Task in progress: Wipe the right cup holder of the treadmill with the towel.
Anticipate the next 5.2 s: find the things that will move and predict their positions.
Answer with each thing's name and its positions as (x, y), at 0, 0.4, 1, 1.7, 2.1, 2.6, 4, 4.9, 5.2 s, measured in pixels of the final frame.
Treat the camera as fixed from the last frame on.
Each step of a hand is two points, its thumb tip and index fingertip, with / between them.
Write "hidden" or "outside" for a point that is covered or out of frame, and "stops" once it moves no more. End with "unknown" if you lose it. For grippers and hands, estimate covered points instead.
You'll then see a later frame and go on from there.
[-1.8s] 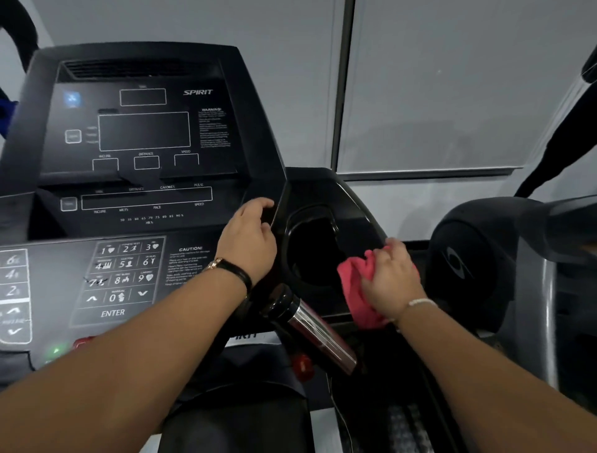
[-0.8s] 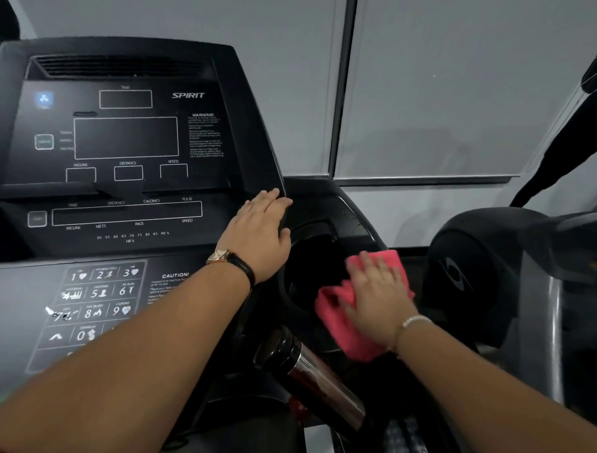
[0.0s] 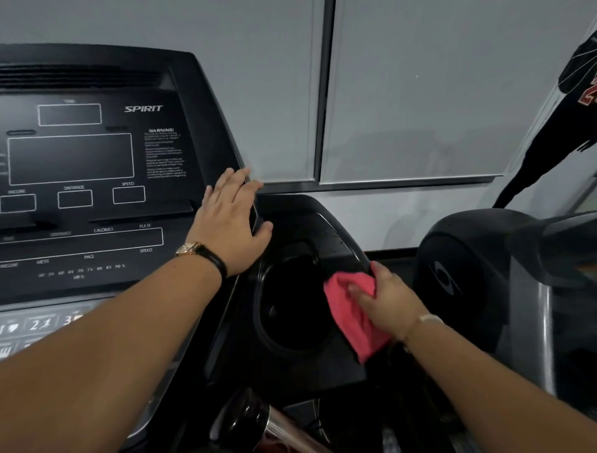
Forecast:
pink towel: (356, 313) (348, 318) (328, 276) (324, 273) (320, 262) (334, 258) (320, 249) (297, 251) (300, 219)
left hand: (269, 217)/(259, 176) (268, 216)/(261, 178) (266, 218)/(262, 178) (270, 219)/(264, 177) (269, 218)/(263, 176) (270, 215)/(264, 177) (263, 205)/(263, 177) stops
right hand: (350, 284)/(372, 259) (343, 287)/(351, 259) (325, 265)/(323, 215) (307, 245)/(322, 232) (305, 249)/(314, 208) (325, 213)/(322, 202) (312, 210)/(299, 188) (284, 221)/(275, 201) (271, 234)/(270, 202)

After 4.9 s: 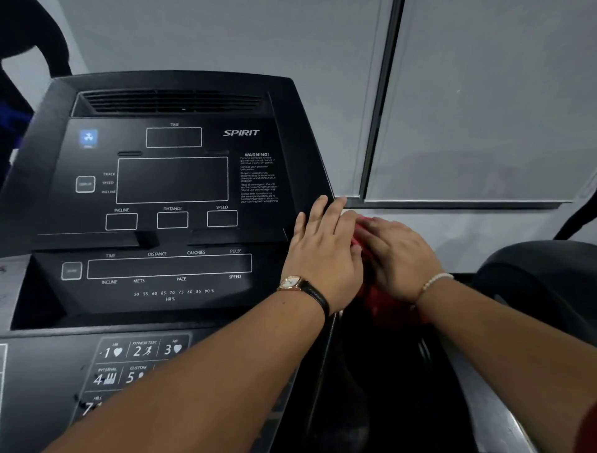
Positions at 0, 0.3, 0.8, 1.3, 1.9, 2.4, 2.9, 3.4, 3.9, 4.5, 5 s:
pink towel: (378, 285) (384, 251) (380, 258) (383, 272) (344, 319) (337, 333) (356, 358) (376, 378) (368, 380) (410, 370) (438, 356)
left hand: (355, 237)/(356, 203) (356, 236)/(358, 203) (354, 235)/(357, 206) (353, 239)/(357, 209) (353, 240)/(357, 210) (357, 239)/(354, 208) (359, 240)/(357, 210) (358, 242)/(355, 213) (358, 241)/(356, 214) stops
right hand: (365, 252)/(354, 228) (352, 264)/(350, 230) (357, 283)/(359, 238) (364, 306)/(348, 258) (345, 336)/(327, 317) (325, 341)/(327, 329) (320, 357)/(324, 350) (324, 423)/(318, 418) (337, 428)/(324, 429) (414, 450)/(403, 424) (428, 419)/(418, 389)

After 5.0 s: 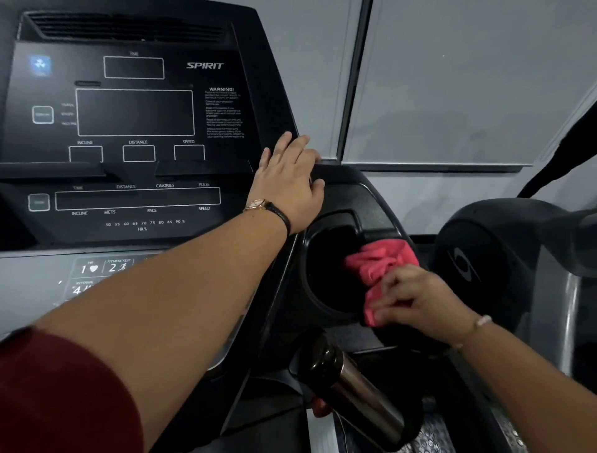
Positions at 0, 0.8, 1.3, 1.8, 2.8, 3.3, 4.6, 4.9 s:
pink towel: (382, 269) (346, 288) (382, 220) (365, 326) (334, 317) (298, 279) (313, 270) (315, 271)
right hand: (370, 315)/(366, 298) (328, 337)/(320, 323) (421, 153)/(393, 152) (351, 307)/(357, 312) (317, 304)/(325, 289) (289, 273)/(295, 254) (292, 268)/(299, 271) (315, 280)/(315, 268)

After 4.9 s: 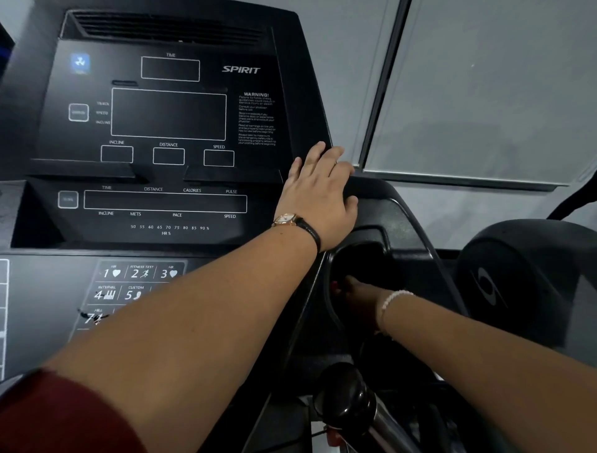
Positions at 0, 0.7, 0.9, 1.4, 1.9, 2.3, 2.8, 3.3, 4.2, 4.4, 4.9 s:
pink towel: (336, 286) (339, 276) (340, 273) (351, 256) (358, 273) (365, 290) (376, 316) (410, 270) (328, 323) (340, 328) (344, 310)
right hand: (336, 295)/(335, 282) (333, 299)/(326, 284) (335, 265)/(323, 268) (337, 268)/(335, 268) (339, 271)/(342, 256) (338, 282)/(332, 286) (372, 332)/(388, 354) (381, 304)/(382, 298) (309, 349)/(319, 276) (326, 335)/(327, 300) (340, 298)/(341, 301)

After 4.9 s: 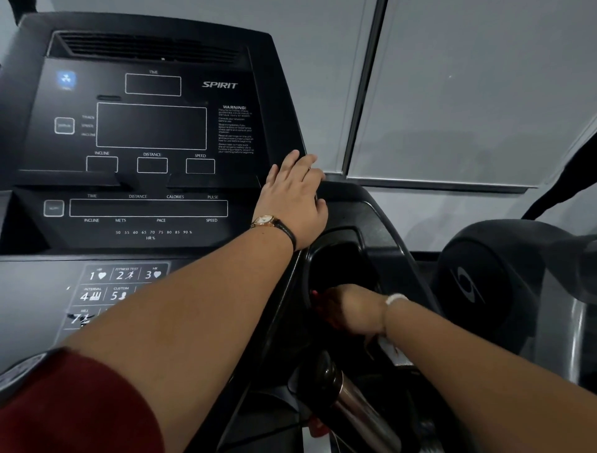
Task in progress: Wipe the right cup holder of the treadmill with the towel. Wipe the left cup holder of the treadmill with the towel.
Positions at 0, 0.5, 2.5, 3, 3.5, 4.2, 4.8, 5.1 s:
pink towel: (323, 306) (318, 275) (316, 273) (349, 326) (369, 278) (163, 210) outside outside
left hand: (321, 194)/(325, 173) (323, 195)/(325, 172) (323, 195)/(324, 175) (320, 195)/(324, 178) (318, 193)/(321, 173) (194, 238)/(184, 170) outside outside
right hand: (319, 294)/(321, 298) (289, 317)/(310, 309) (316, 282)/(313, 273) (359, 345)/(350, 333) (361, 268)/(353, 267) (123, 184)/(76, 165) outside outside

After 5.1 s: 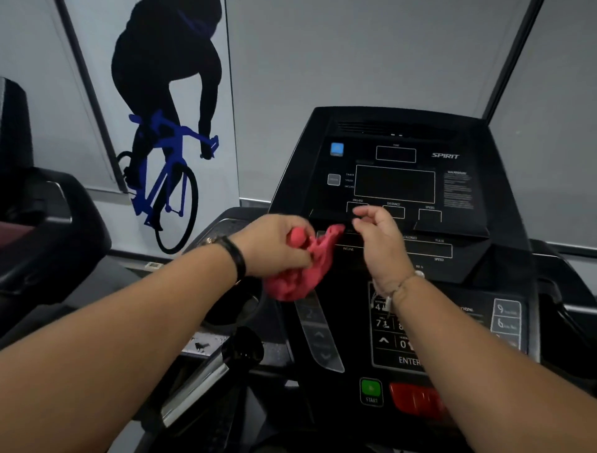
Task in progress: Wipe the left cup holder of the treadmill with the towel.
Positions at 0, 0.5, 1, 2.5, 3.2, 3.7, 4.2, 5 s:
pink towel: (303, 263) (296, 267) (286, 231) (293, 269) (277, 219) (276, 226) (296, 310) (267, 304)
left hand: (309, 262)/(316, 248) (284, 281)/(298, 272) (288, 235)/(294, 233) (288, 285)/(292, 277) (283, 231)/(281, 231) (282, 231)/(279, 231) (287, 323)/(293, 310) (275, 313)/(273, 310)
right hand: (347, 217)/(345, 212) (337, 240)/(347, 236) (344, 242)/(349, 237) (326, 196)/(333, 212) stops

